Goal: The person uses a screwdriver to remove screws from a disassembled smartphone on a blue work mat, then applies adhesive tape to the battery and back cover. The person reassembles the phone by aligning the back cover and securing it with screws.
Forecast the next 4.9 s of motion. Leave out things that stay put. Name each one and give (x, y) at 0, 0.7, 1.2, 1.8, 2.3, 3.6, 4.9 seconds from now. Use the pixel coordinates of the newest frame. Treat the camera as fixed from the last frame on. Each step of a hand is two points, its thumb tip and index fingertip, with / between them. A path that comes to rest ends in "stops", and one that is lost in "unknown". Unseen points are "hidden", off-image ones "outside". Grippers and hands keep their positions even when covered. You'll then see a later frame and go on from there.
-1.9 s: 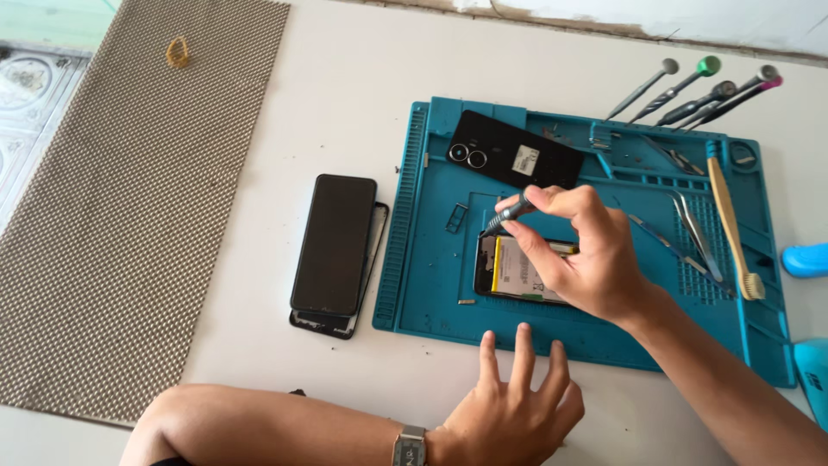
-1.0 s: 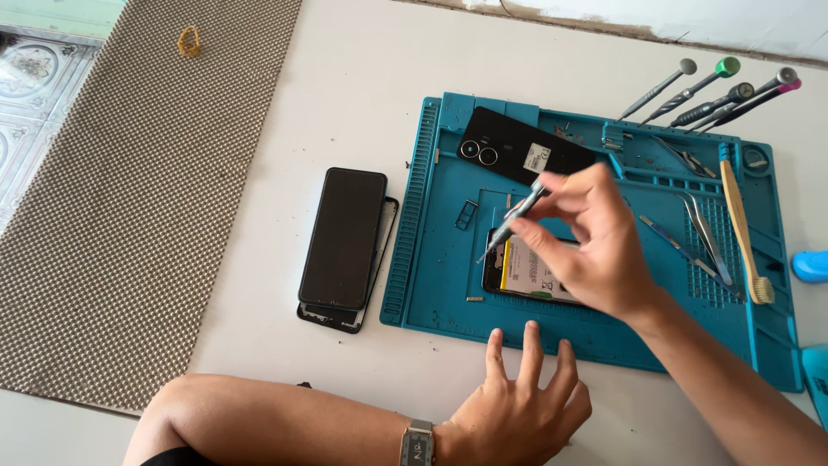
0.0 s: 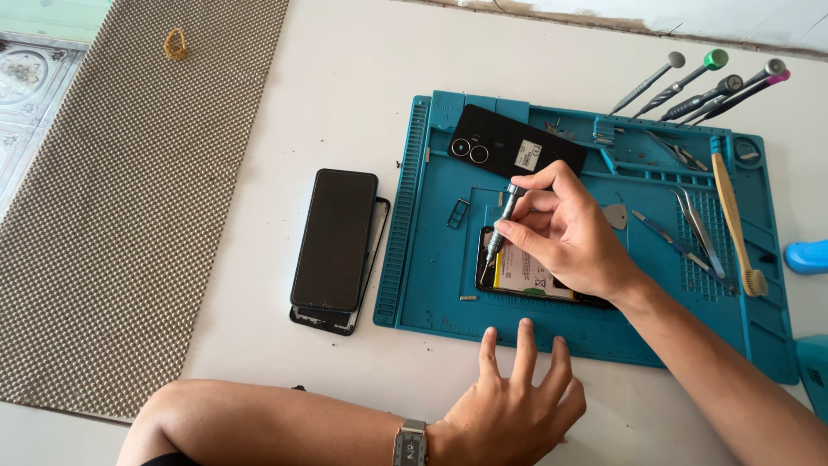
grey precision screwdriver: (499, 230) (502, 227) (505, 229) (502, 228) (500, 230) (498, 230) (494, 256)
right hand: (505, 228)/(516, 194) (508, 225)/(520, 189) (518, 222)/(525, 186) (515, 223)/(519, 188) (512, 224)/(517, 188) (505, 227)/(512, 187) (498, 276)/(506, 248)

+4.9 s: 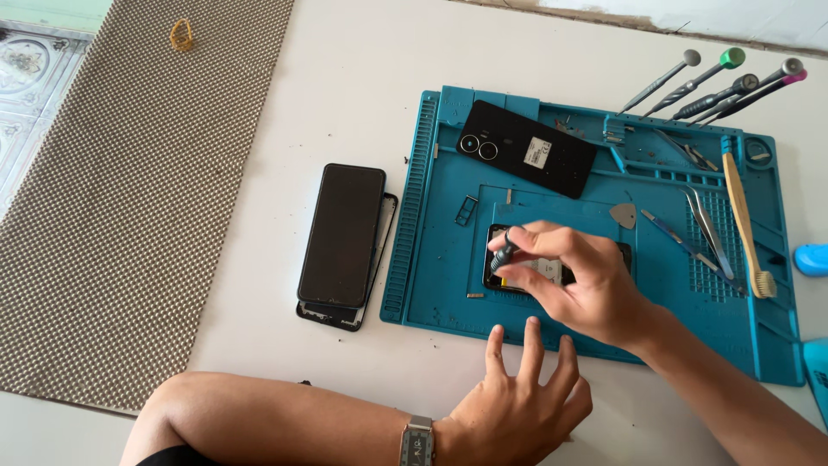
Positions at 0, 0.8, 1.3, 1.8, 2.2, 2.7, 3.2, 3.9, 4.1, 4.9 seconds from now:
grey precision screwdriver: (503, 254) (523, 256) (509, 274) (483, 251) (442, 233) (666, 240) (683, 252) (727, 235) (730, 242) (686, 248)
left hand: (571, 421)/(571, 379) (570, 424)/(575, 380) (566, 434)/(569, 381) (568, 433)/(572, 382) (567, 441)/(570, 385) (572, 402)/(559, 360) (568, 359)/(570, 297) (566, 355)/(567, 298) (563, 357)/(563, 295) (585, 409)/(567, 369)
right hand: (507, 274)/(516, 246) (514, 267)/(548, 244) (510, 288)/(534, 276) (487, 265)/(509, 242) (444, 246)/(457, 222) (681, 242)/(733, 208) (700, 257)/(751, 234) (747, 241)/(812, 226) (753, 245)/(812, 227) (701, 255)/(752, 228)

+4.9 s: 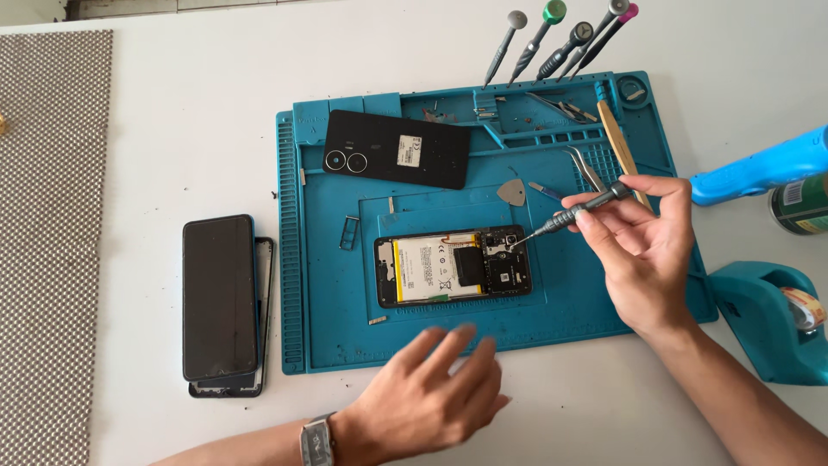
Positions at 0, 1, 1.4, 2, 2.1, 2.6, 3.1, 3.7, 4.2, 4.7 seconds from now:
grey precision screwdriver: (571, 214) (567, 224) (570, 223) (564, 212) (565, 212) (558, 215) (557, 214) (559, 215) (536, 235) (527, 237)
left hand: (508, 404)/(486, 366) (495, 381)/(483, 317) (493, 384)/(483, 320) (496, 384)/(483, 319) (497, 382)/(484, 318) (498, 383)/(486, 319) (499, 385)/(487, 319) (498, 386)/(486, 319) (497, 383)/(485, 316) (495, 379)/(483, 314)
right hand: (585, 218)/(623, 180) (590, 219)/(604, 184) (590, 218)/(608, 181) (584, 213)/(610, 171) (585, 212)/(610, 170) (575, 213)/(603, 175) (573, 215)/(603, 176) (573, 218)/(609, 178) (538, 264)/(556, 235) (529, 287)/(543, 246)

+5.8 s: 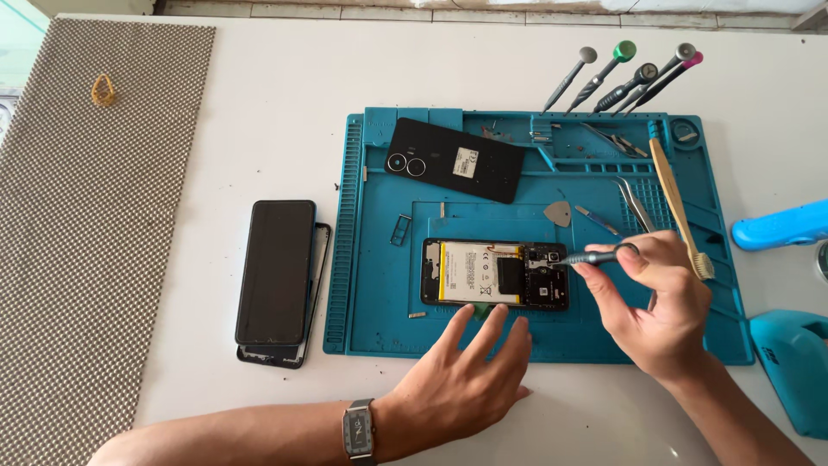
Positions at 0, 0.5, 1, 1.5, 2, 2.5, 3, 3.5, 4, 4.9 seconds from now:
grey precision screwdriver: (591, 258) (590, 258) (628, 239) (610, 260) (622, 267) (611, 257) stops
black phone back cover: (454, 160) (454, 160) (454, 160) (454, 160) (448, 161) (524, 307) (656, 221) (648, 221) (649, 223) (636, 255)
left hand: (524, 398)/(518, 341) (523, 394)/(519, 339) (526, 387)/(511, 304) (429, 211)/(423, 128) (411, 194)/(395, 119) (467, 320)/(508, 224) (518, 302)/(521, 232) (547, 324)/(549, 264) (539, 323)/(538, 269) (550, 351)/(529, 227)
right hand: (579, 266)/(625, 253) (575, 265)/(619, 255) (618, 242)/(649, 204) (595, 259)/(598, 223) (596, 262)/(603, 225) (628, 290)/(591, 257) (648, 254)/(657, 216) (648, 247)/(657, 227) (648, 247)/(659, 229) (617, 271)/(618, 246)

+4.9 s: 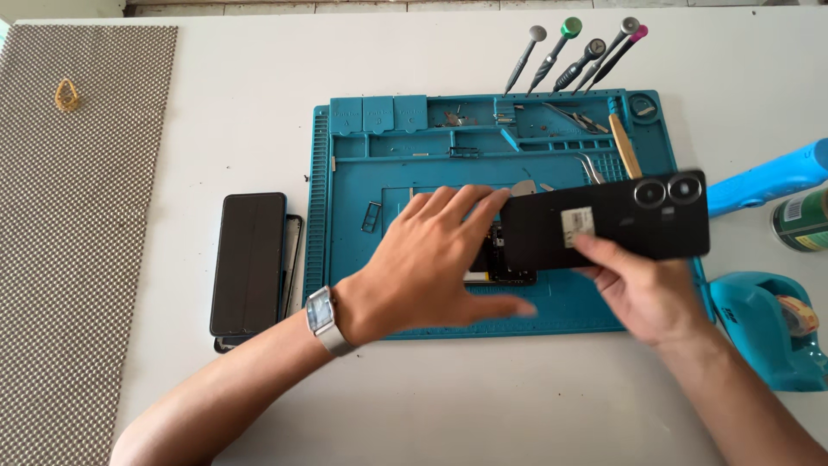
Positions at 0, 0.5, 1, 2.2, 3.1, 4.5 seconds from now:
black phone back cover: (605, 223) (500, 238) (665, 139) (528, 229) stops
teal tape dispenser: (772, 329) (772, 329) (772, 329) (780, 327) (372, 177) (386, 157)
left hand: (519, 317)/(495, 198) (435, 278)/(453, 194) (417, 382)/(417, 300) (425, 325)/(431, 274) (353, 233)/(342, 120) (374, 175)/(368, 126)
right hand: (586, 239)/(586, 215) (544, 304)/(622, 166) (630, 210)/(703, 154) (690, 347)/(731, 289) (405, 207)/(394, 140) (399, 126)/(417, 131)

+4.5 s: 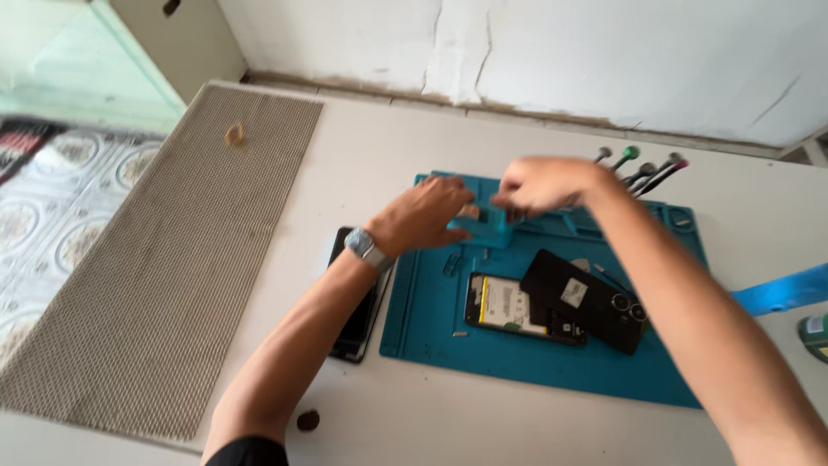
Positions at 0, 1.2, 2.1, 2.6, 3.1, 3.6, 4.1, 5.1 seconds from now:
teal tape dispenser: (479, 224) (370, 187) (378, 177) (381, 190) stops
left hand: (465, 236)/(468, 199) (360, 202)/(366, 163) (367, 192)/(375, 156) (498, 375)/(510, 341) (521, 388)/(514, 339) (512, 369)/(513, 325) stops
right hand: (494, 203)/(504, 209) (402, 180)/(410, 184) (417, 184)/(421, 177) (556, 297)/(556, 292) (540, 324)/(539, 321) (526, 322)/(523, 318) (519, 319)/(520, 314) (518, 320)/(528, 312)

